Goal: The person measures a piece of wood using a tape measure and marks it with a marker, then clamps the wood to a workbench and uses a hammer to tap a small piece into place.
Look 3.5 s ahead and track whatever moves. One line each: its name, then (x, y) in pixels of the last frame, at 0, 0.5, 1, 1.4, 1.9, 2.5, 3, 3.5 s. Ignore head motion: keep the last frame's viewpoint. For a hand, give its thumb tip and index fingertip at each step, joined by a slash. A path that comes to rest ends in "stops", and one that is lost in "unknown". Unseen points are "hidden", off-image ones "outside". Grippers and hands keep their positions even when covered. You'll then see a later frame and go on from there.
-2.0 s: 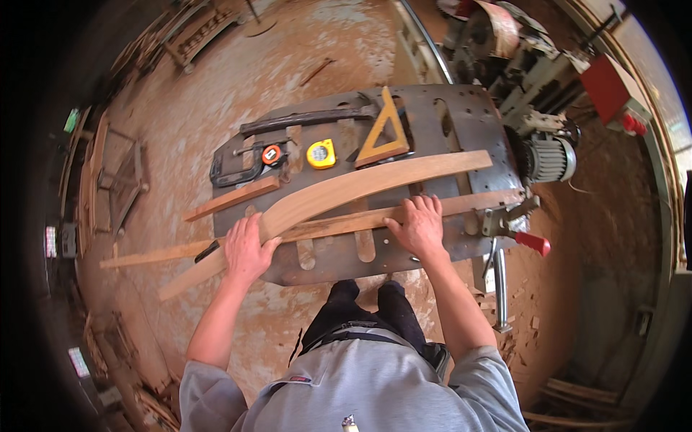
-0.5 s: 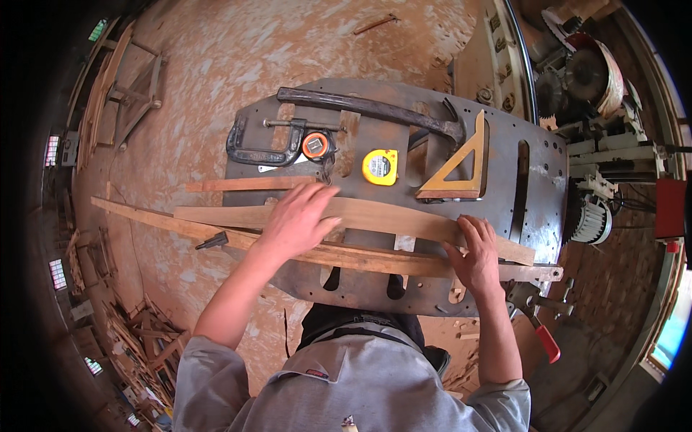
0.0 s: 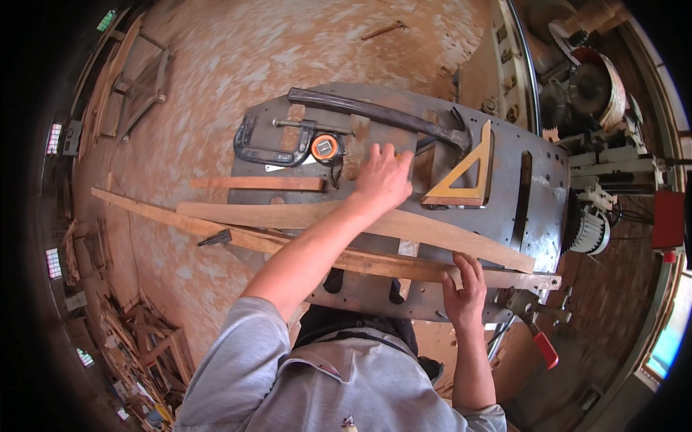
yellow tape measure: (396, 160) (355, 292) (337, 285) (324, 279) (249, 236) (254, 236) (285, 233) (290, 231)
left hand: (404, 183)/(405, 156) (362, 291)/(371, 272) (373, 313)/(379, 264) (326, 287)/(330, 271) (248, 227)/(250, 224) (268, 216)/(264, 216) (313, 210)/(304, 209) (317, 208)/(309, 208)
right hand: (445, 277)/(455, 258) (379, 295)/(379, 270) (365, 288)/(362, 277) (357, 292)/(360, 285) (509, 267)/(505, 268) (530, 261)/(528, 255) (537, 261)/(536, 257) (539, 265)/(537, 261)

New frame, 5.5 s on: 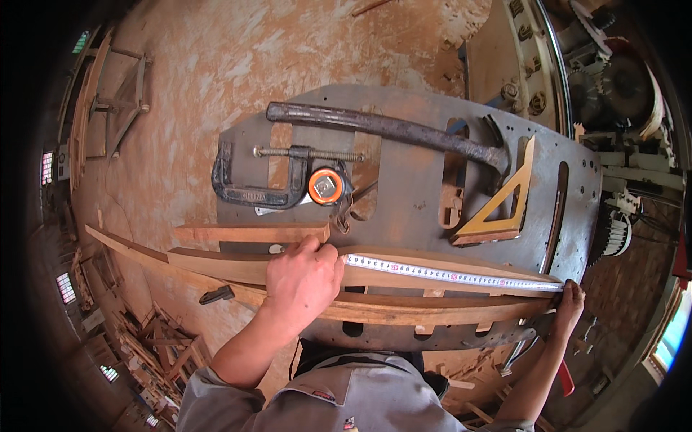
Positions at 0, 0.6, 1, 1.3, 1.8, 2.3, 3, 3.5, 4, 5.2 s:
black marker pen: hidden hidden hidden hidden hidden hidden (502, 238) (501, 255) (438, 277) (411, 270)
right hand: (569, 283)/(565, 282) (568, 278)/(573, 274) (527, 276)/(529, 271) (505, 257)/(505, 247) (507, 251)/(503, 239) (510, 249)/(509, 244) (513, 246)/(514, 246) (523, 257)/(522, 253) (412, 277)/(415, 258) (378, 263)/(386, 256)

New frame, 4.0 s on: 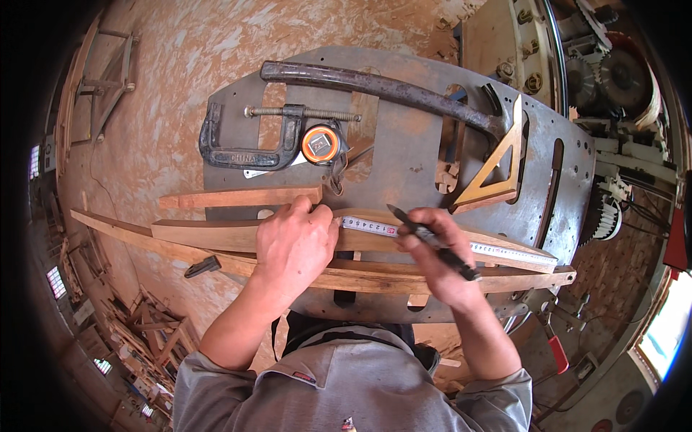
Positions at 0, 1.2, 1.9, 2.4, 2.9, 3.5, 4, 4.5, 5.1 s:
yellow tape measure: (303, 246) (303, 248) (302, 249) (305, 269) (306, 269) (305, 268) (300, 247) (299, 249) (305, 258)
black marker pen: (432, 242) (403, 236) (403, 236) (401, 239) (403, 239) (404, 240) (493, 267) stops
left hand: (330, 223)/(317, 225) (329, 225)/(318, 226) (330, 225)/(319, 226) (336, 247)/(324, 250) (336, 247)/(325, 249) (336, 247)/(324, 249) (331, 223)/(317, 226) (327, 222)/(312, 224) (327, 221)/(312, 223)
right hand: (406, 242)/(408, 222) (369, 229)/(378, 221) (368, 230)/(376, 220) (367, 233)/(374, 222) (370, 232)/(375, 223) (371, 237)/(378, 226) (474, 251)/(480, 242) (474, 261)/(482, 249) (480, 258)/(490, 244)

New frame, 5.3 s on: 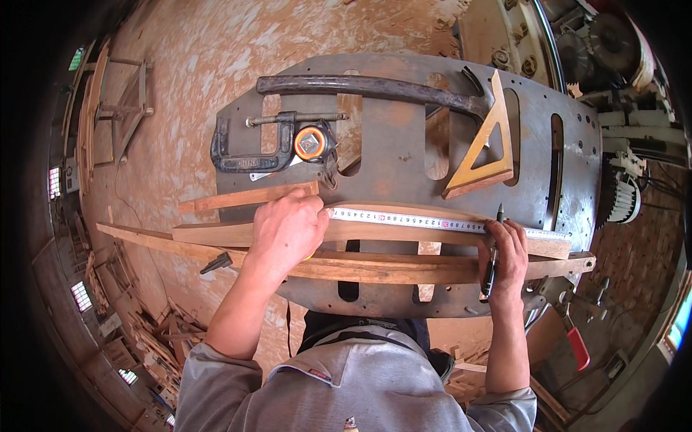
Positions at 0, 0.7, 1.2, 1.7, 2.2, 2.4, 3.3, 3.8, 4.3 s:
yellow tape measure: (303, 248) (307, 249) (304, 246) (306, 246) (282, 236) stops
black marker pen: (493, 253) (490, 241) (485, 233) (488, 232) (586, 272) (583, 267) stops
left hand: (324, 212)/(311, 216) (314, 205)/(295, 208) (308, 201)/(289, 203) (307, 200)/(288, 202) (306, 202)/(289, 202) (303, 201)/(287, 200) stops
right hand: (483, 245)/(492, 225) (482, 233)/(489, 213) (481, 225)/(483, 210) (481, 224)/(487, 208) (583, 252)/(577, 246) (578, 245)/(571, 243) (578, 245)/(569, 250) stops

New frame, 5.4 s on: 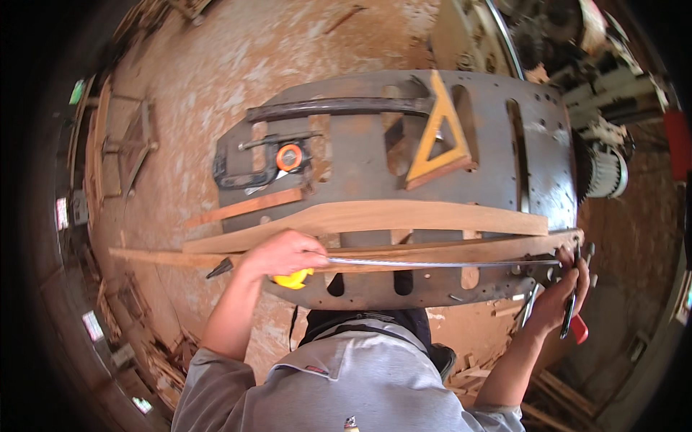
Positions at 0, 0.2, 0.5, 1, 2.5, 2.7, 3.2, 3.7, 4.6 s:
curved wooden piece: (355, 215) (355, 215) (355, 215) (355, 215) (360, 213) (364, 209) (382, 209) (382, 241) (373, 276)
yellow tape measure: (291, 276) (315, 297) (337, 301) (297, 262) (234, 275) (230, 268) (221, 273) (234, 259) (314, 230)
black marker pen: (572, 294) (530, 287) (440, 290) (414, 274) (358, 165) stops
left hand: (324, 261)/(321, 261) (343, 282)/(339, 281) (358, 278)/(357, 278) (287, 215)/(296, 221) (249, 260)/(247, 229) (246, 253)/(247, 225) (248, 264)/(252, 234) (280, 262)/(285, 248) (338, 206)/(337, 193)
right hand: (571, 271)/(575, 256) (525, 265)/(528, 255) (437, 274)/(435, 261) (421, 266)/(414, 250) (416, 238)/(427, 204) (418, 233)/(426, 200) (449, 230)/(457, 208) (481, 232)/(493, 217) (477, 241)/(500, 218)

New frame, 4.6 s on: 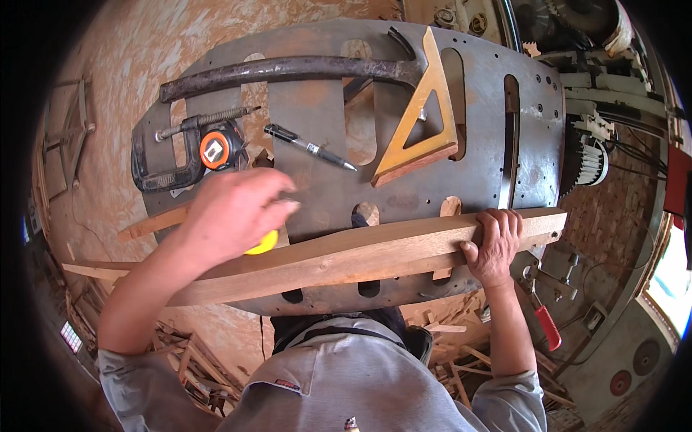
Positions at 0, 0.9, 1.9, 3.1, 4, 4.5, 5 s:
curved wooden piece: (330, 260) (416, 241) (399, 248) (338, 257) (397, 238) (414, 243) (422, 247)
yellow tape measure: (259, 240) (287, 195) stops
left hand: (287, 209)/(284, 190) (288, 262)/(276, 228) (288, 265)/(276, 241) (303, 298)/(276, 271) (288, 277)/(260, 251) (205, 291)/(218, 263) (215, 299)/(235, 269)
right hand: (456, 242)/(482, 213) (448, 239)/(471, 218) (489, 212)/(498, 208) (488, 221)/(503, 214) (478, 221)/(494, 215) (477, 225)/(491, 215) (490, 221)/(499, 217)

